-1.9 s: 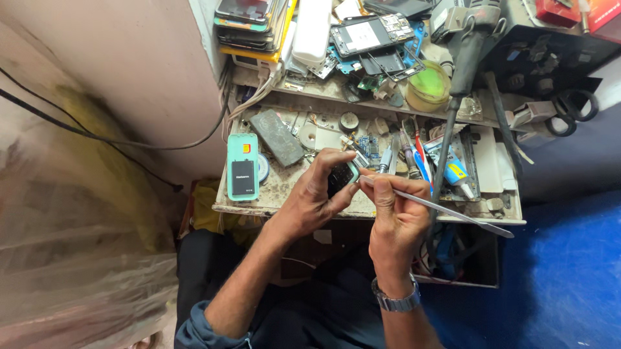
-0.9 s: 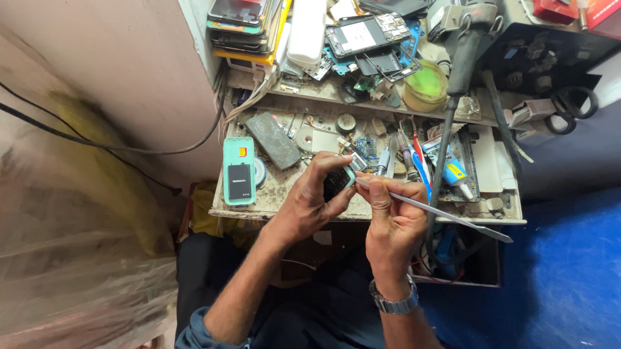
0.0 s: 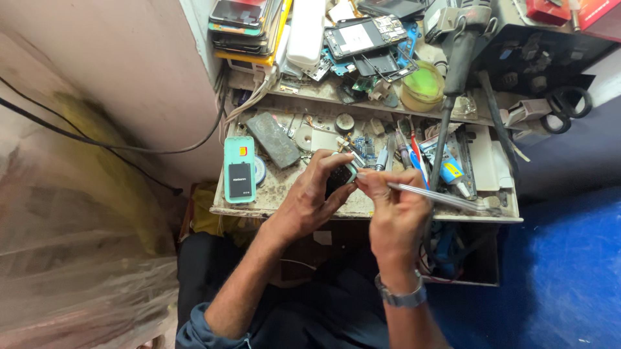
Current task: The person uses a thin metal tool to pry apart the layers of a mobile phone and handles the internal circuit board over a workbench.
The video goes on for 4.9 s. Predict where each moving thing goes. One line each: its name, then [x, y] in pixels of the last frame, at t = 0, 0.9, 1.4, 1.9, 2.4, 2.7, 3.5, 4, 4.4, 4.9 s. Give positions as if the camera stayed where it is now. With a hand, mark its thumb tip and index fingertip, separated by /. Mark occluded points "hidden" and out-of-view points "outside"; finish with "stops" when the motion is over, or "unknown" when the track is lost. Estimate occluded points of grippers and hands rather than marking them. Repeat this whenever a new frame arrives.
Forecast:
thin metal pry tool: [419, 191] [410, 184] [400, 205] [385, 217] [354, 239] [417, 210] [415, 203] [400, 223] [399, 218] [412, 188]
teal phone front cover with keypad: [339, 179] [331, 169] [326, 168] [315, 165] [310, 170] [322, 165] [327, 170] stops
left hand: [353, 190]/[349, 153] [331, 181]/[334, 141] [330, 170]/[331, 139] [330, 162]/[317, 137] [323, 154]/[310, 131] [337, 166]/[318, 129] [345, 175]/[328, 137] [343, 175]/[323, 135] [342, 175]/[322, 137] [348, 179]/[329, 139]
right hand: [372, 174]/[380, 179] [356, 169]/[364, 174] [340, 174]/[350, 179] [328, 188]/[335, 189] [316, 215]/[323, 214] [358, 187]/[360, 186] [357, 173]/[370, 175] [348, 177]/[362, 184] [347, 171]/[359, 182] [346, 162]/[358, 167]

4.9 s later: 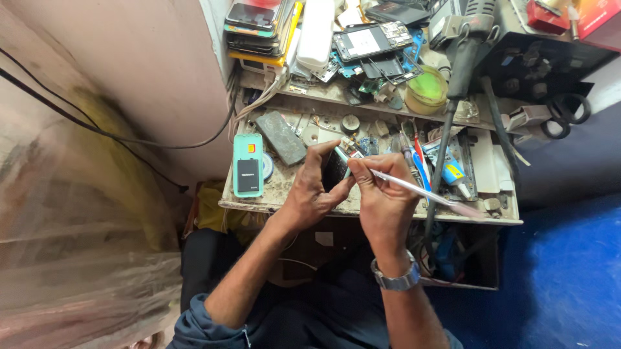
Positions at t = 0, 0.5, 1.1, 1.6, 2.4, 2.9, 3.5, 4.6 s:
thin metal pry tool: [414, 188] [441, 173] [435, 202] [431, 231] [424, 242] [425, 231] [405, 263] [418, 232]
teal phone front cover with keypad: [336, 172] [344, 172] [340, 187] [341, 190] [340, 194] [341, 196] [344, 191] [334, 190]
left hand: [352, 180]/[334, 141] [356, 188]/[356, 144] [357, 205]/[351, 168] [357, 209]/[351, 172] [359, 212]/[354, 177] [356, 213]/[354, 180] [360, 214]/[354, 173] [348, 218]/[326, 159]
right hand: [351, 163]/[362, 167] [365, 168]/[375, 170] [367, 195]/[373, 195] [364, 202]/[373, 201] [366, 204]/[376, 208] [365, 198]/[376, 201] [359, 203]/[374, 209] [357, 211]/[364, 210]

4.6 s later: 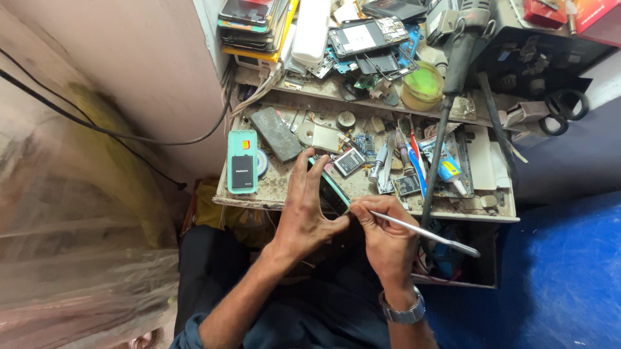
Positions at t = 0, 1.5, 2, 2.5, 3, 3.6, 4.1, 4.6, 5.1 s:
thin metal pry tool: [414, 229] [406, 212] [395, 221] [414, 207] [489, 223] [510, 237] [459, 224] [415, 215] [411, 208]
teal phone front cover with keypad: [331, 187] [329, 184] [337, 150] [328, 154] [333, 154] [395, 127] [368, 140] stops
phone circuit board with screen and white keypad: hidden hidden hidden [354, 152] [429, 154] [455, 167] [398, 162] [345, 172] [341, 170]
black phone inner frame: hidden [338, 183] [347, 155] [358, 149] [430, 152] [456, 164] [399, 159] [345, 169] [341, 167]
left hand: [345, 215]/[322, 155] [350, 218]/[312, 141] [344, 164]/[325, 116] [322, 153]/[316, 116] [329, 148]/[329, 118] [375, 139]/[395, 96] [381, 171]/[381, 155] [343, 179]/[347, 182] [333, 177]/[330, 187]
right hand: [353, 207]/[361, 206] [361, 179]/[351, 171] [347, 184]/[351, 161] [375, 162]/[354, 158] [458, 164]/[436, 153] [486, 180]/[457, 168] [422, 176]/[404, 171] [366, 183]/[358, 172] [362, 180]/[349, 173]

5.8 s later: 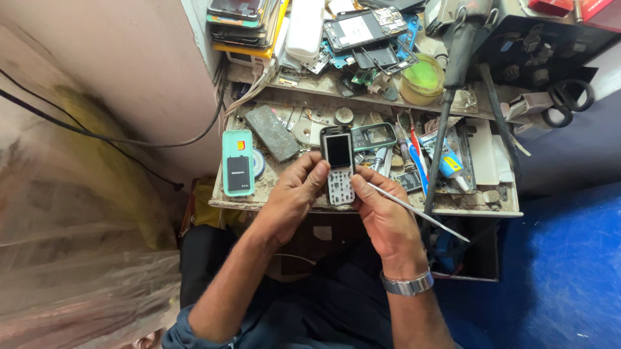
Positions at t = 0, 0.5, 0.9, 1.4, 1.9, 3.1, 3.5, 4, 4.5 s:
thin metal pry tool: [411, 208] [431, 212] [440, 150] [418, 150] [412, 156] [406, 153] [401, 156] [439, 155] [408, 153]
phone circuit board with screen and white keypad: [339, 170] [327, 169] [327, 172] [328, 174] [328, 173] [323, 175] [321, 178] [326, 180] [326, 187]
black phone inner frame: [339, 167] [327, 167] [327, 170] [328, 172] [329, 171] [324, 173] [322, 176] [327, 179] [328, 186]
left hand: [322, 164]/[335, 163] [307, 148]/[334, 144] [308, 150]/[336, 148] [308, 151]/[338, 146] [312, 153]/[335, 140] [303, 151]/[339, 157] [304, 150]/[345, 152] [311, 158]/[345, 155] [318, 165]/[344, 174]
right hand: [358, 180]/[350, 171] [378, 172]/[376, 154] [367, 149]/[372, 146] [355, 145]/[361, 149] [350, 147]/[356, 156] [357, 151]/[358, 155] [356, 152]/[354, 155] [386, 144]/[382, 143] [352, 164]/[348, 157]

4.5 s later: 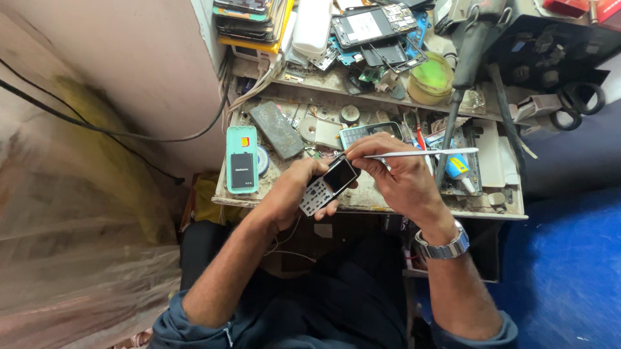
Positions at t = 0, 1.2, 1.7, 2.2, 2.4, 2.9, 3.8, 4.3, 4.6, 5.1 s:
thin metal pry tool: [412, 153] [383, 114] [395, 140] [383, 123] [379, 119] [397, 137] [389, 114] [439, 149] [414, 183] [419, 145]
phone circuit board with screen and white keypad: [328, 186] [331, 196] [330, 196] [329, 198] [331, 199] [331, 199] [331, 195] [328, 185] stops
black phone inner frame: [330, 185] [333, 195] [333, 195] [332, 197] [333, 199] [334, 198] [334, 194] [330, 183] stops
left hand: [321, 164]/[347, 174] [328, 167]/[347, 198] [328, 168]/[345, 184] [328, 167]/[345, 195] [334, 174]/[350, 199] [329, 170]/[347, 190] [329, 169]/[348, 190] [318, 162]/[349, 170] stops
right hand: [355, 163]/[352, 156] [352, 164]/[348, 162] [351, 173]/[349, 167] [349, 170]/[345, 168] [352, 168]/[347, 170] [349, 177]/[345, 172] [353, 158]/[345, 157] [375, 160]/[372, 154] [361, 167]/[365, 161] [373, 157]/[368, 154]

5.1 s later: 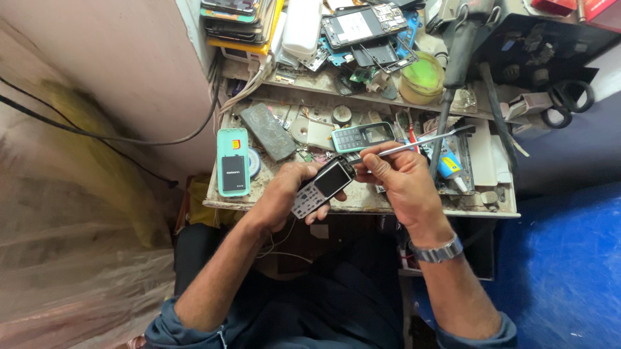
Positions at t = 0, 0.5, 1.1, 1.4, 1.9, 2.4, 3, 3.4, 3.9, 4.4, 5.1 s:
thin metal pry tool: [412, 144] [409, 138] [424, 157] [423, 168] [401, 134] [426, 176] [423, 177] [418, 176] [406, 182] [391, 166] [396, 197]
phone circuit board with screen and white keypad: [321, 188] [323, 189] [324, 188] [325, 188] [325, 188] [320, 179] [320, 177] [319, 171] [320, 175] [313, 170] [319, 155]
black phone inner frame: [323, 186] [325, 187] [326, 186] [327, 186] [327, 186] [322, 177] [321, 175] [321, 169] [327, 170] [327, 167] [345, 158]
left hand: [311, 165]/[340, 175] [313, 167]/[341, 174] [315, 166]/[340, 172] [317, 167]/[343, 167] [319, 164]/[343, 173] [305, 155]/[338, 158] [302, 157]/[329, 146] [340, 176]/[318, 127] [341, 182]/[324, 125] [336, 168]/[328, 130] [339, 156]/[328, 130]
right hand: [367, 157]/[362, 154] [371, 155]/[364, 153] [363, 163]/[363, 157] [357, 165]/[360, 159] [371, 154]/[364, 154] [365, 162]/[366, 158] [362, 160]/[362, 157] [362, 159]/[360, 155] [346, 162]/[349, 158] [357, 161]/[349, 155] [360, 152]/[364, 143]

